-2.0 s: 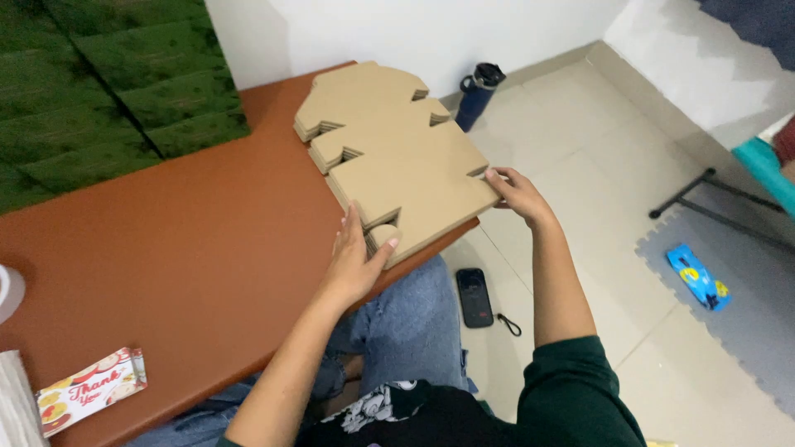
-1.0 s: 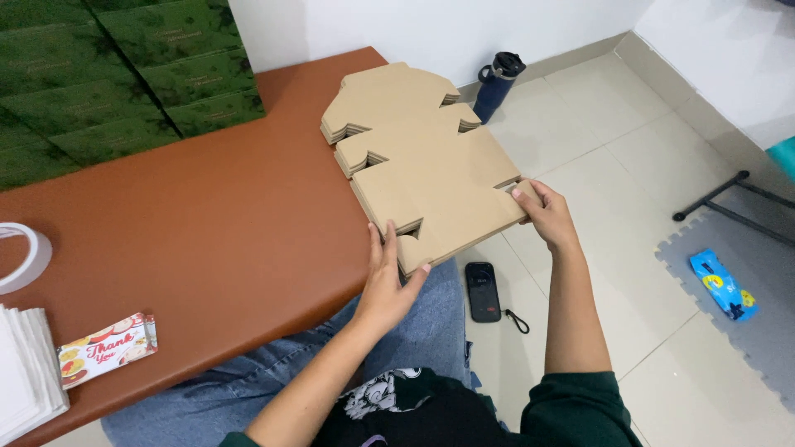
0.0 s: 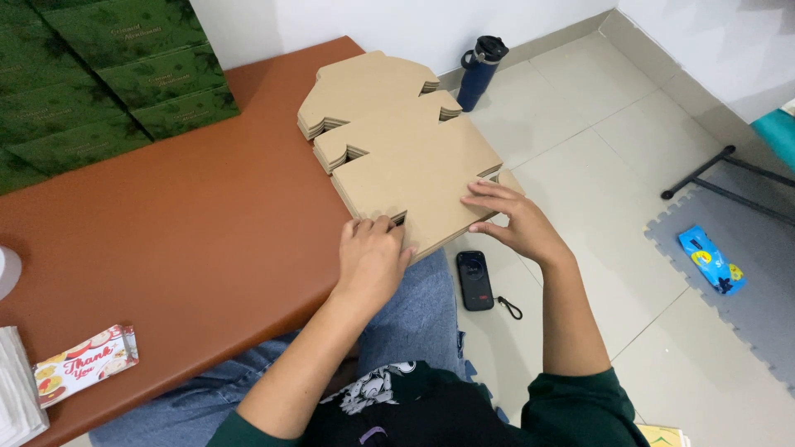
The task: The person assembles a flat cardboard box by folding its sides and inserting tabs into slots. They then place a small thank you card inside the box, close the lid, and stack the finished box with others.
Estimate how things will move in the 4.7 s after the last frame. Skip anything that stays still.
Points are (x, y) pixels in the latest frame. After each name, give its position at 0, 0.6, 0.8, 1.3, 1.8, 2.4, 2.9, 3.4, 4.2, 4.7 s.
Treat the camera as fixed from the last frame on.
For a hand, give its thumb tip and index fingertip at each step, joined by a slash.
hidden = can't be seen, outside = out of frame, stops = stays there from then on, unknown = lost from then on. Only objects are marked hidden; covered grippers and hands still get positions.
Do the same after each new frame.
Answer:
green and brown cardboard box blank: (401, 147) (399, 147) (399, 148) (401, 144) (397, 145) (255, 245) (218, 254) (212, 237) (203, 239) (199, 236)
left hand: (409, 254)/(400, 232) (408, 257)/(399, 233) (412, 241)/(399, 235) (390, 215)/(397, 216) (398, 221)/(403, 217) (203, 380)/(224, 354) (228, 365)/(223, 342) (209, 311)/(193, 279) (157, 331)/(139, 294) (154, 334)/(135, 295)
right hand: (467, 230)/(461, 202) (470, 228)/(462, 194) (469, 218)/(463, 197) (475, 206)/(469, 201) (487, 192)/(472, 178) (348, 282)/(316, 281) (296, 299)/(287, 299) (278, 274)/(266, 251) (204, 384)/(176, 326) (296, 305)/(294, 253)

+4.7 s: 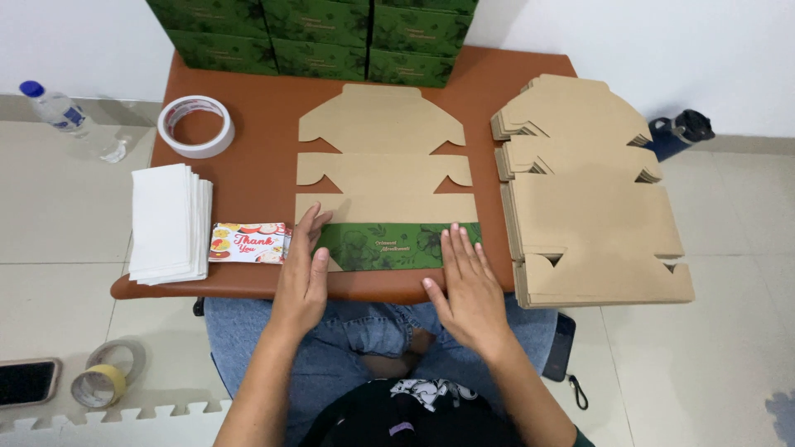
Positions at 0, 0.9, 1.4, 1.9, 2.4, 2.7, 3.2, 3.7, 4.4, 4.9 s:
green and brown cardboard box blank: (385, 181) (380, 182) (392, 221) (397, 194) (397, 191) (393, 193) (400, 198) (396, 196) (400, 189) (409, 151)
left hand: (320, 249)/(318, 207) (376, 279)/(351, 216) (312, 304)/(348, 279) (329, 189)/(313, 166) (337, 196)/(337, 155) (382, 229)/(362, 190) (328, 239)/(308, 167) (366, 223)/(338, 177) (364, 192)/(329, 118) (317, 136)/(323, 109)
right hand: (424, 283)/(443, 235) (385, 294)/(398, 223) (471, 294)/(437, 270) (468, 195)/(462, 176) (447, 193)/(440, 159) (413, 208)/(423, 175) (307, 223)/(310, 167) (434, 195)/(452, 168) (437, 194)/(463, 147) (477, 149)/(479, 126)

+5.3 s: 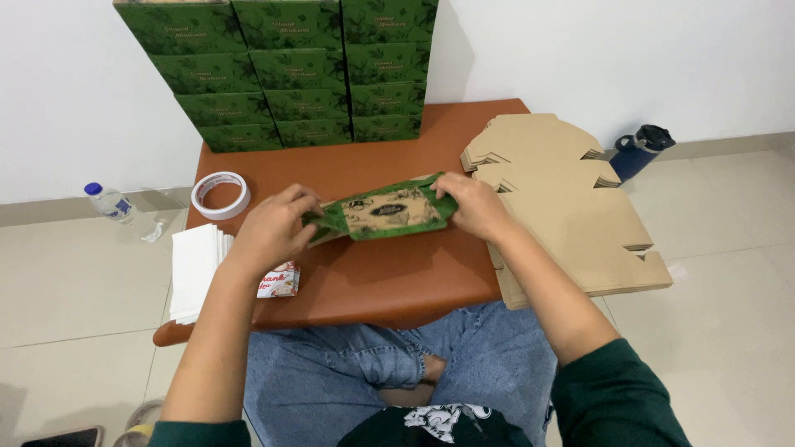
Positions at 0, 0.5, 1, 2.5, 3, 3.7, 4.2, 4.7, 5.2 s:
green and brown cardboard box blank: (383, 211) (383, 232) (385, 215) (381, 216) (379, 214) (372, 222) (390, 216) stops
left hand: (312, 229)/(316, 214) (323, 264)/(329, 257) (318, 223)/(313, 226) (364, 192)/(350, 175) (360, 184)/(353, 173) (340, 200)/(341, 177) (338, 184)/(323, 167) (375, 209)/(367, 186) (374, 208)/(356, 168)
right hand: (462, 208)/(441, 200) (461, 239)/(441, 233) (432, 203)/(434, 200) (388, 201)/(393, 179) (396, 179)/(393, 167) (377, 199)/(374, 180) (342, 227)/(335, 190) (410, 208)/(442, 183) (420, 209)/(413, 172)

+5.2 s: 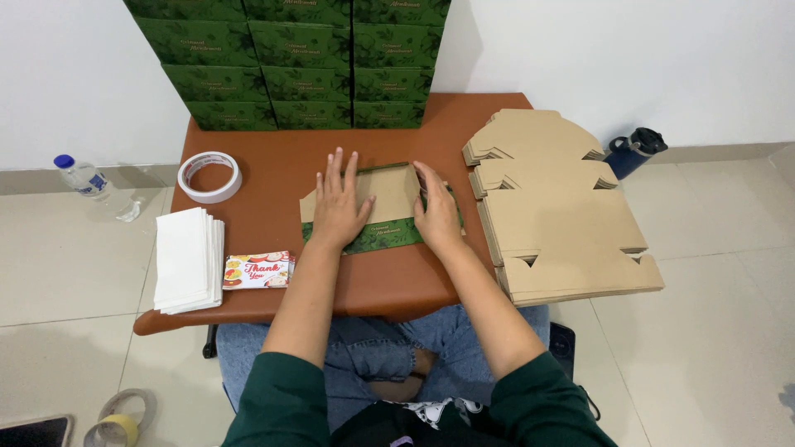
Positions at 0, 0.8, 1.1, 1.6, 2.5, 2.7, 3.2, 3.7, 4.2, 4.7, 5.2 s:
green and brown cardboard box blank: (384, 209) (377, 207) (378, 207) (375, 206) (377, 206) (375, 206) (377, 207) (363, 199) (335, 203) (327, 224) (343, 223)
left hand: (372, 197)/(355, 154) (363, 191)/(356, 168) (364, 192)/(356, 168) (353, 190)/(337, 160) (371, 224)/(353, 198) (362, 216)/(351, 187) (375, 180)/(351, 153) (312, 148)/(304, 146) (235, 183)/(225, 179) (220, 239)/(215, 243) (219, 240)/(203, 238)
right hand: (421, 200)/(415, 162) (376, 191)/(388, 171) (374, 165)/(384, 142) (372, 211)/(386, 183) (375, 213)/(388, 183) (374, 213)/(388, 182) (374, 216)/(387, 184) (371, 262)/(370, 232) (399, 229)/(393, 218) (389, 232)/(401, 205) (456, 235)/(438, 217)

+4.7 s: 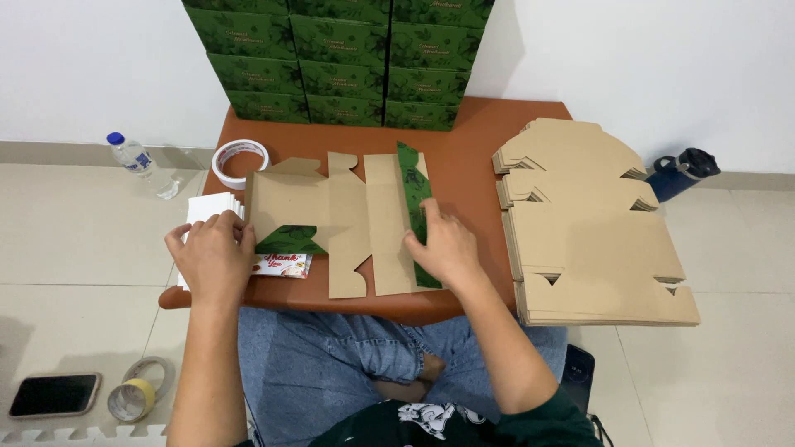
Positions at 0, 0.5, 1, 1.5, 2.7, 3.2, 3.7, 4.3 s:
green and brown cardboard box blank: (348, 223) (363, 224) (362, 219) (365, 230) (363, 226) (365, 217) (363, 206) (360, 209)
left hand: (244, 227)/(239, 231) (243, 229)/(229, 226) (420, 306)/(417, 244) (420, 312)/(415, 262) (428, 321)/(444, 266) (392, 272)/(407, 259) (390, 246)/(389, 225) (382, 239)/(388, 230)
right hand: (408, 237)/(423, 210) (478, 247)/(460, 227) (441, 314)/(456, 253) (474, 289)/(461, 272) (475, 277)/(471, 255) (467, 279)/(462, 261) (427, 295)/(431, 259) (375, 293)/(376, 258)

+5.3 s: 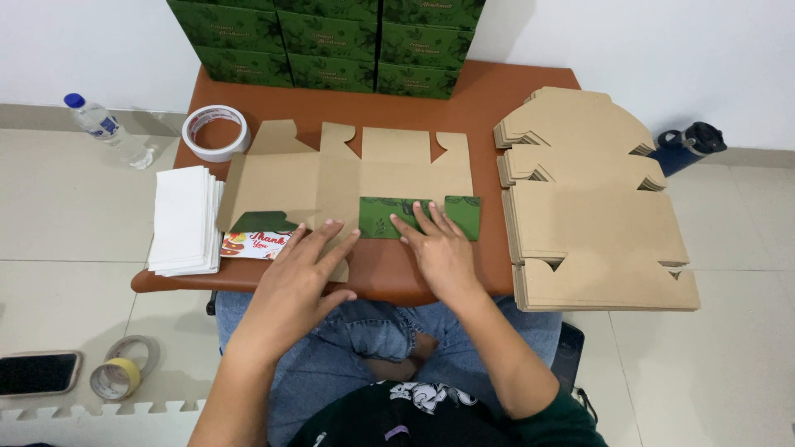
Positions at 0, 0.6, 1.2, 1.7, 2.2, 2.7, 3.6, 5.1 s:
green and brown cardboard box blank: (354, 190) (368, 175) (370, 165) (370, 165) (371, 168) (375, 176) (392, 196) (387, 195)
left hand: (348, 299)/(355, 236) (343, 266)/(351, 222) (335, 178)/(334, 175) (337, 183)/(333, 177) (302, 238)/(294, 179) (272, 188)/(278, 181) (308, 111)/(326, 77) (408, 283)/(394, 234)
right hand: (402, 237)/(390, 222) (419, 219)/(406, 205) (413, 219)/(404, 200) (344, 245)/(339, 213) (465, 222)/(475, 191) (481, 249)/(481, 233) (369, 301)/(383, 272) (433, 307)/(437, 271)

